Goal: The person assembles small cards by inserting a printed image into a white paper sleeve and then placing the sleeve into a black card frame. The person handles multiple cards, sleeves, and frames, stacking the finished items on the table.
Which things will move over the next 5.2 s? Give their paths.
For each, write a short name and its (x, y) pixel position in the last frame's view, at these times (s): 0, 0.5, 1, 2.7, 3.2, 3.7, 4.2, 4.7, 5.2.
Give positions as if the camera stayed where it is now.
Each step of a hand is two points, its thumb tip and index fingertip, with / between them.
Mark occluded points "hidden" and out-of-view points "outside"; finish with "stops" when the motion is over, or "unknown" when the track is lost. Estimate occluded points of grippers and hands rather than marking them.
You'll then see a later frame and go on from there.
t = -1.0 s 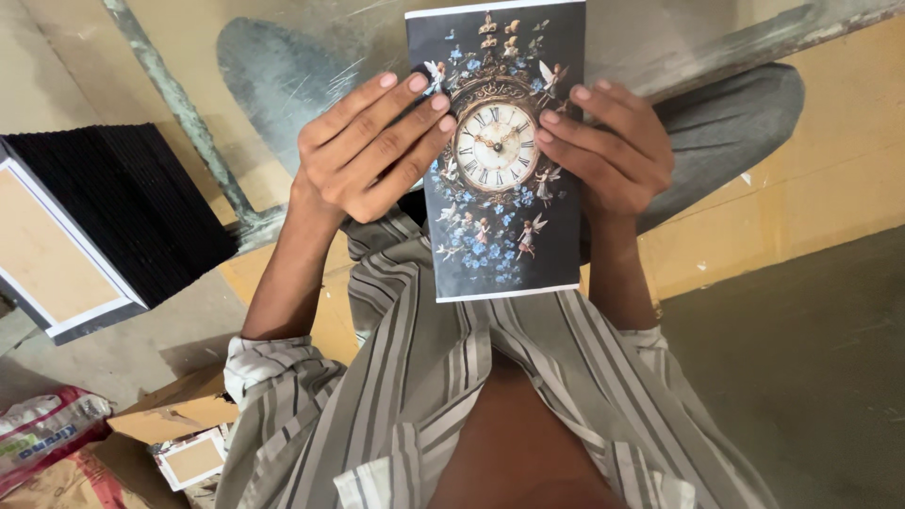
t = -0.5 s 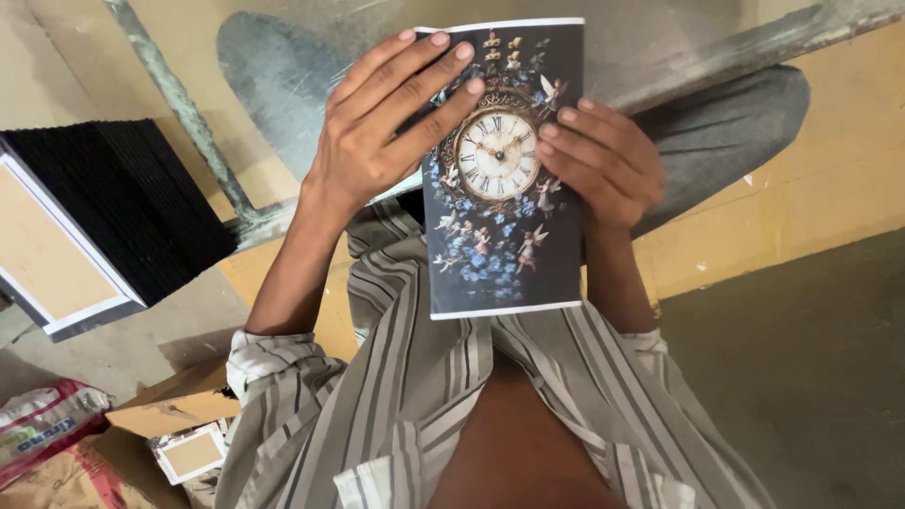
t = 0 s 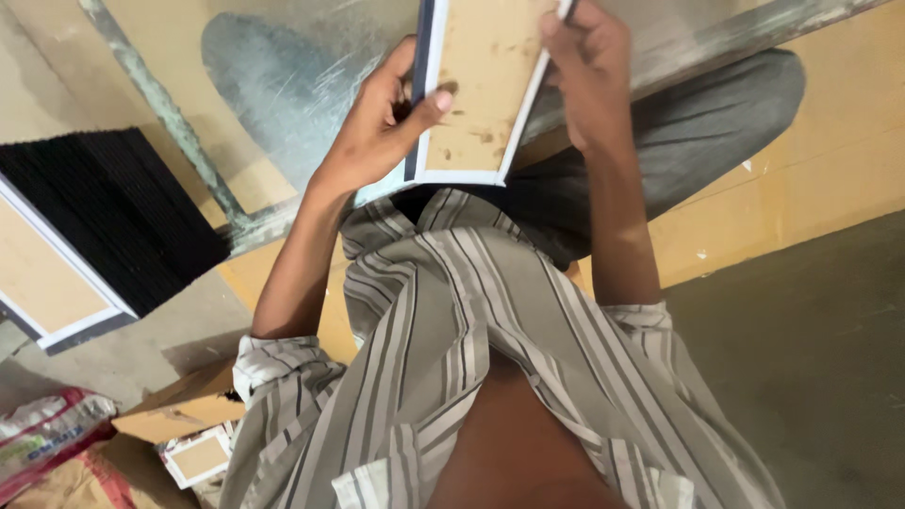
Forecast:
card with clock print cover: (481, 78) (471, 88) (462, 95) (465, 124) (443, 124) (435, 114) (437, 115) outside (462, 73)
left hand: (442, 79)/(453, 49) (398, 4)/(423, 50) (411, 11)/(421, 24) unknown
right hand: (544, 31)/(528, 23) outside/(519, 16) (513, 9)/(517, 13) (462, 101)/(473, 43) (447, 99)/outside (428, 161)/(513, 28) (427, 167)/(508, 32) (536, 57)/outside (520, 43)/(510, 52)

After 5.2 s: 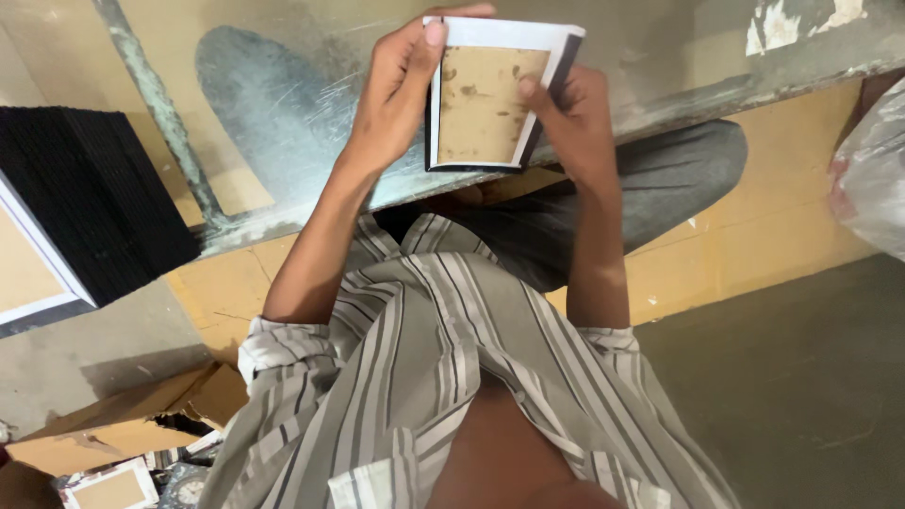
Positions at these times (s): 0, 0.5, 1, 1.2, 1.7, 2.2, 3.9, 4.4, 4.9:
card with clock print cover: (491, 99) (495, 102) (492, 109) (492, 112) (440, 124) (436, 123) (442, 121) (436, 134) (443, 114)
left hand: (434, 32)/(476, 37) (432, 35)/(458, 71) (456, 51)/(464, 39) (456, 57)/(463, 43) (413, 46)/(420, 35) (397, 68)/(386, 15) unknown
right hand: (540, 79)/(527, 87) (601, 43)/(564, 70) (566, 47)/(556, 47) (552, 47)/(549, 41) (487, 71)/(487, 48) (490, 67)/(493, 48) (464, 130)/(484, 77) (464, 131)/(550, 56) (438, 175)/(540, 73)

